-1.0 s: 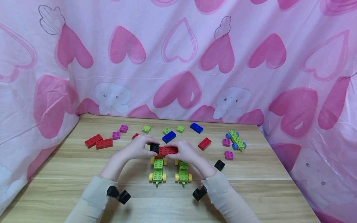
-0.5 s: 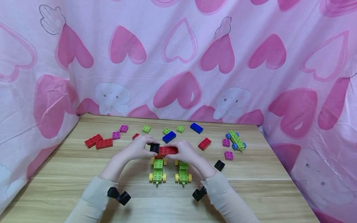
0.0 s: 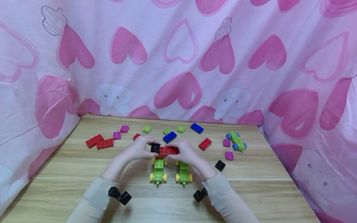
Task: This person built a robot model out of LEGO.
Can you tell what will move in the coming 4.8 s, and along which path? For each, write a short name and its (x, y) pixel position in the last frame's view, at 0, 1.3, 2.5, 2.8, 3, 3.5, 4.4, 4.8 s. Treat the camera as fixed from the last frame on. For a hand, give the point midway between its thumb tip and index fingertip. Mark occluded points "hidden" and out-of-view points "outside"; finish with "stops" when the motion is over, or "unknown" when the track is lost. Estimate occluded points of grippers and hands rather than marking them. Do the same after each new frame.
black square brick: (220, 165) (220, 165) (220, 165) (220, 164) (220, 164) (215, 156) (195, 147) (191, 148)
left hand: (159, 150) (179, 146) (186, 152) stops
right hand: (166, 152) (202, 146) (218, 165) (218, 166) (218, 166) (214, 157) (194, 148) (189, 149)

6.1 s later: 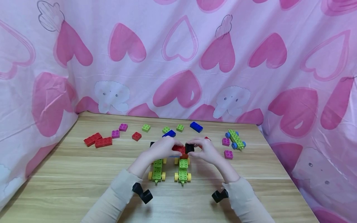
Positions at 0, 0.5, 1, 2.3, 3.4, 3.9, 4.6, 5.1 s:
left hand: (184, 152) (184, 152) (184, 152) (181, 140) (148, 118) (148, 121) (149, 127) (148, 128)
right hand: (188, 149) (187, 150) (187, 150) (185, 150) (180, 151) stops

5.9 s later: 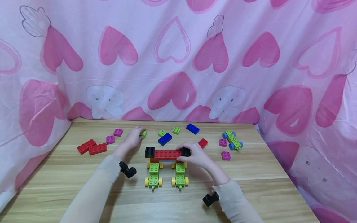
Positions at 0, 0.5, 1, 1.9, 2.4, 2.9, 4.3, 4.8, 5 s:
lime green square brick: (143, 133) (145, 129) (152, 129) (161, 147) (162, 151) stops
left hand: (144, 133) (147, 129) (155, 129) (164, 147) (165, 151) (165, 152) (163, 155) stops
right hand: (176, 155) (176, 155) (176, 155) (176, 154) (174, 153) (167, 152) (162, 153) stops

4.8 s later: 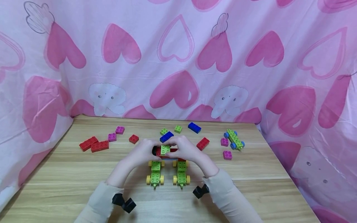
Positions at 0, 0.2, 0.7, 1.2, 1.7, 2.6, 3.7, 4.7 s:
right hand: (163, 151) (163, 151) (163, 151) (163, 150) (163, 150) (163, 151) (163, 151) (175, 133)

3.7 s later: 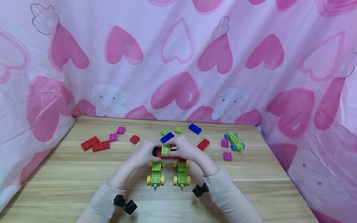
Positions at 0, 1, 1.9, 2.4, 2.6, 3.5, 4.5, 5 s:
lime green square brick: (178, 130) (178, 130) (178, 130) (178, 130) (179, 129) (180, 129) (182, 133) (177, 145)
right hand: (164, 151) (176, 133) (181, 126) (179, 130) (178, 130) (178, 130) (178, 135) (174, 146)

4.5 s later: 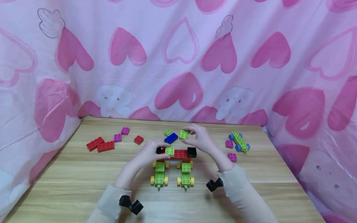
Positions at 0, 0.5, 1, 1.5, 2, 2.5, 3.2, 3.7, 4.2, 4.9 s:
lime green square brick: (185, 134) (180, 145) (179, 149) stops
right hand: (181, 135) (178, 147) (176, 151) stops

